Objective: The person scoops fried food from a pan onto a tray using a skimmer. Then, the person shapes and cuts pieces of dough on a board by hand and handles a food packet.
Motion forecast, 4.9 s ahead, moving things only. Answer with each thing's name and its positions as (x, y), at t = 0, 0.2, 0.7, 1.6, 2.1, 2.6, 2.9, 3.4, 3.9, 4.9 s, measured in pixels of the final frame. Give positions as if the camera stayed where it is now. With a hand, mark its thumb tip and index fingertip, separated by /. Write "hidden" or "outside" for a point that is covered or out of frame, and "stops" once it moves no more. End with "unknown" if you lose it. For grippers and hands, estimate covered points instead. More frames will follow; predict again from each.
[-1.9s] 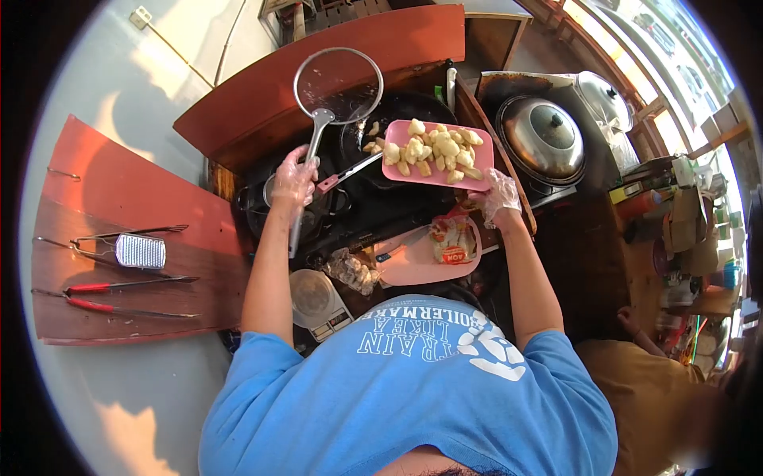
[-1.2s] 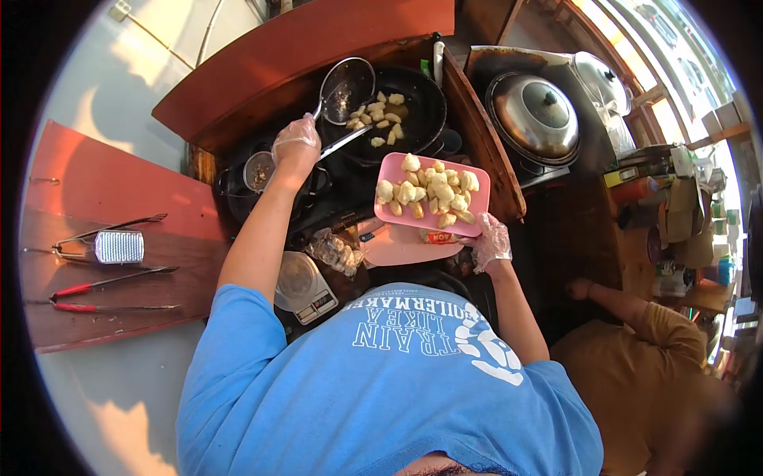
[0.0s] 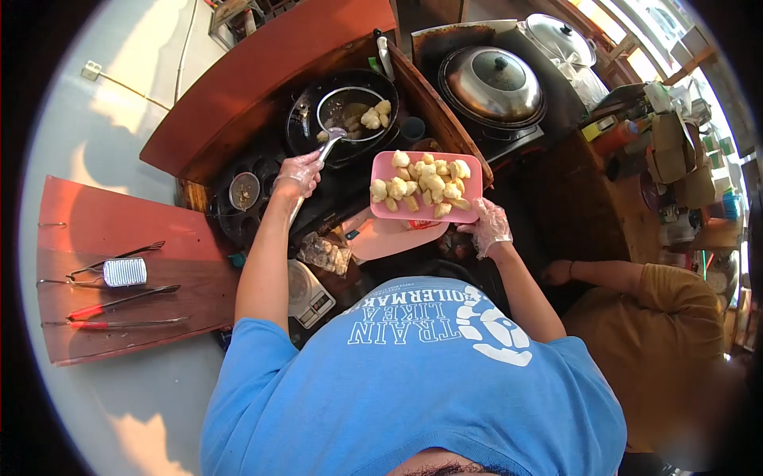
metal mesh skimmer: (346, 120) (348, 120) (341, 112) (287, 113) (323, 111) (347, 117) (348, 116) (346, 112) (342, 108) (325, 117)
pink tray of fried food: (427, 187) (429, 183) (422, 163) (428, 169) (434, 178) (436, 179) (433, 180) (432, 182) (440, 181) (430, 177)
left hand: (322, 161)/(321, 150) (325, 161)/(324, 151) (327, 161)/(322, 150) (276, 153)/(276, 142) (307, 141)/(305, 137) (335, 159)/(331, 150) (339, 156)/(335, 146) (343, 154)/(337, 147) (338, 164)/(332, 152) (325, 173)/(320, 162)
right hand: (476, 196)/(466, 197) (480, 193)/(469, 194) (479, 174)/(467, 176) (482, 174)/(470, 177) (488, 185)/(475, 189) (490, 188)/(478, 191) (489, 188)/(475, 192) (485, 192)/(473, 194) (483, 202)/(477, 195) (479, 200)/(472, 194)

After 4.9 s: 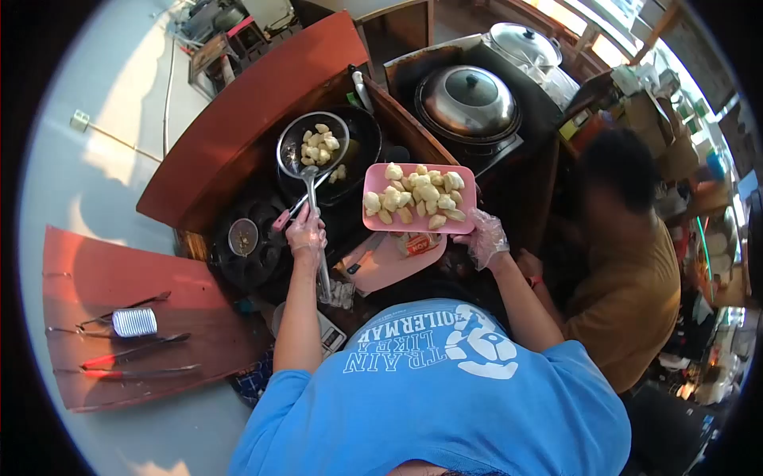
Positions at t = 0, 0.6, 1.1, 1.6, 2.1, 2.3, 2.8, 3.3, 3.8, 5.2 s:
metal mesh skimmer: (311, 155) (310, 157) (314, 162) (296, 145) (288, 139) (269, 144) (286, 141) (296, 135) (291, 133) (281, 138)
pink tray of fried food: (418, 199) (415, 189) (407, 182) (384, 170) (354, 161) (352, 159) stops
left hand: (317, 209)/(311, 199) (316, 215)/(310, 205) (315, 220)/(310, 211) (291, 223)/(283, 206) (281, 217)/(272, 199) (266, 215)/(256, 199) (263, 214)/(258, 196) (265, 205)/(262, 185) (261, 205)/(258, 187) (258, 202)/(252, 186)
right hand: (469, 214)/(461, 210) (467, 197)/(456, 200) (447, 206)/(446, 196) (436, 170)/(427, 167) (405, 154)/(397, 158) (403, 154)/(395, 158) (395, 150)/(387, 156) (393, 149)/(385, 153) (393, 149)/(385, 154) (392, 157)/(386, 160)

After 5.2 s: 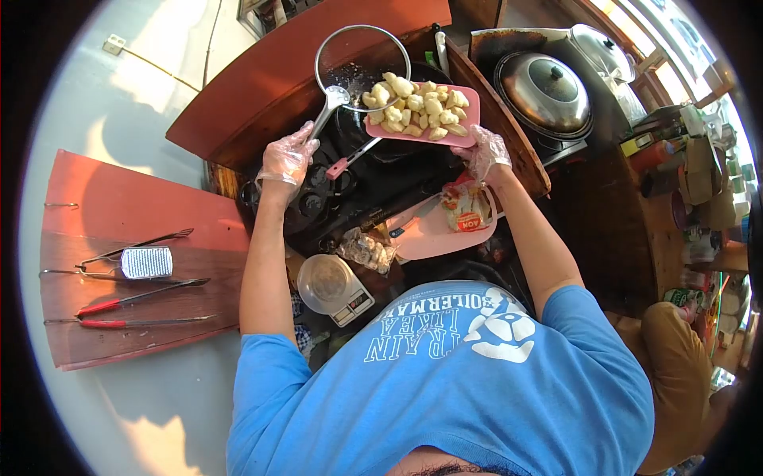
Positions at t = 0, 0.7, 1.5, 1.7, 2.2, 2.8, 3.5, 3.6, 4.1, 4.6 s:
metal mesh skimmer: (356, 79) (372, 73) (394, 68) (396, 66) (395, 65) (383, 67) (363, 56) (354, 52) (323, 88) (344, 105)
pink tray of fried food: (422, 114) (420, 112) (420, 110) (421, 108) (422, 107) (422, 108) (399, 100) (398, 99) (420, 94) (441, 95)
left hand: (317, 140)/(313, 122) (329, 136)/(326, 117) (335, 130)/(338, 109) (341, 133)/(344, 111) (344, 133)/(345, 112) (341, 130)/(339, 113) (305, 121)/(306, 100) (303, 120)/(302, 100) (299, 132)/(296, 138) (321, 151)/(318, 137)
right hand: (468, 126)/(461, 128) (471, 120)/(460, 122) (472, 118)/(460, 120) (472, 116)/(461, 118) (471, 118)/(461, 119) (470, 119)/(460, 121) (448, 108)/(438, 110) (450, 109)/(440, 110) (473, 103)/(462, 104) (497, 111)/(486, 110)

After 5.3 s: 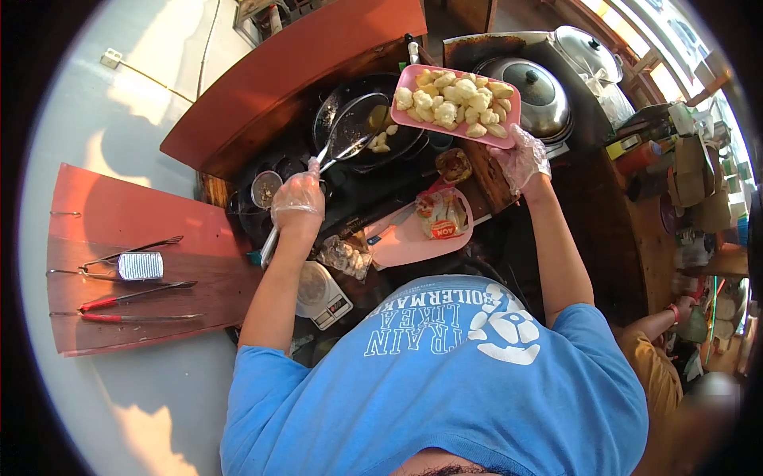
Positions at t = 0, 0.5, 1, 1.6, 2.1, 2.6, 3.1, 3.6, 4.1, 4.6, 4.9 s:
metal mesh skimmer: (353, 130) (335, 120) (356, 122) (373, 115) (368, 114) (360, 92) (330, 59) (342, 62) (356, 77) (379, 55) (394, 53)
left hand: (312, 173)/(311, 165) (307, 154)/(302, 156) (325, 161)/(324, 157) (328, 165)/(329, 150) (346, 159)/(343, 150) (332, 145)/(330, 134) (311, 125)/(309, 113) (316, 128)/(313, 115) (332, 136)/(329, 124) (343, 120)/(340, 107) (345, 118)/(344, 101)
right hand: (513, 122)/(499, 120) (515, 128)/(502, 124) (523, 128)/(508, 129) (525, 133)/(512, 130) (524, 135)/(510, 133) (527, 139)/(513, 141) (524, 139)/(512, 140) (519, 132)/(505, 132) (510, 131)/(503, 134) (510, 130)/(501, 127) (507, 133)/(498, 126)

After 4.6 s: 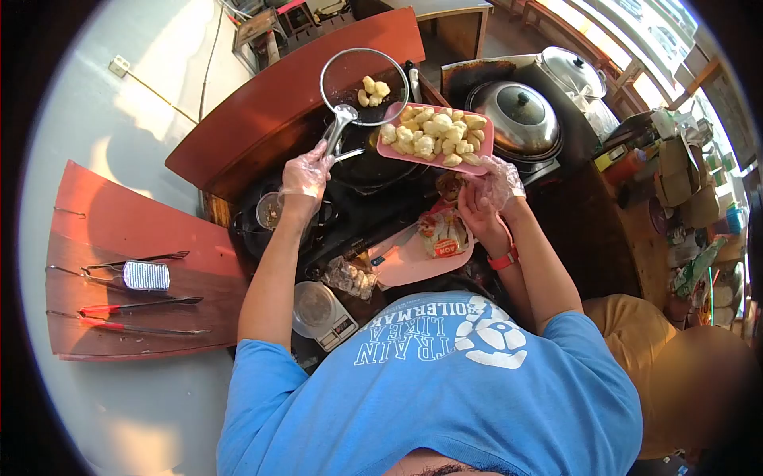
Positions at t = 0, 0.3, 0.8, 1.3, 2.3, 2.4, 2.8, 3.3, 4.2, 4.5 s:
metal mesh skimmer: (359, 95) (367, 94) (369, 98) (380, 92) (373, 85) (367, 80) (362, 74) (325, 79) (359, 140) (358, 144)
pink tray of fried food: (435, 137) (434, 138) (432, 137) (431, 139) (431, 136) (431, 136) (434, 134) (440, 134) (649, 195) (662, 241)
left hand: (330, 156)/(328, 144) (330, 156)/(328, 140) (330, 158)/(329, 140) (323, 156)/(328, 134) (311, 155)/(314, 131) (308, 154)/(310, 130) (299, 156)/(299, 133) (289, 154)/(287, 140) (354, 186)/(346, 174) (352, 186)/(343, 175)
right hand: (482, 155)/(474, 153) (477, 159)/(471, 153) (479, 158)/(469, 152) (472, 165)/(467, 146) (480, 158)/(468, 154) (483, 156)/(470, 158) (486, 159)/(474, 159) (492, 169)/(484, 165) (654, 233)/(654, 222) (647, 251)/(650, 255)

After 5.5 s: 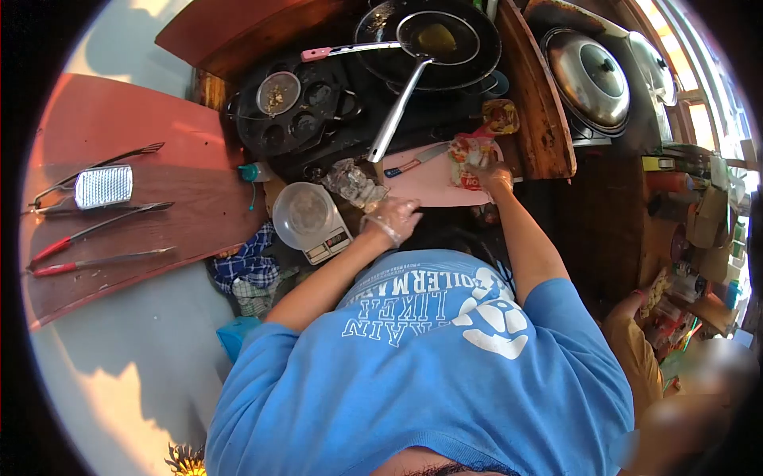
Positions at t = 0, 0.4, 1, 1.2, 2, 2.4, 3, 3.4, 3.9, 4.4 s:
pale dough strips: hidden hidden hidden hidden hidden hidden hidden hidden (472, 171) (442, 159)
left hand: (418, 210)/(418, 200) (470, 157)/(470, 146) (457, 159)/(453, 157) (443, 170)/(443, 167) (448, 181)/(445, 180) (476, 182)/(464, 175) (489, 180)/(490, 171) (486, 179)/(489, 170) (470, 172)/(471, 163) (446, 166)/(439, 155)
right hand: (467, 165)/(494, 151) (468, 170)/(494, 150) (484, 173)/(492, 164) (489, 173)/(494, 166) (478, 164)/(476, 165) (487, 164)/(480, 169) (501, 159)/(488, 157) (499, 160)/(487, 157) (494, 156)/(485, 159) (516, 160)/(517, 155)

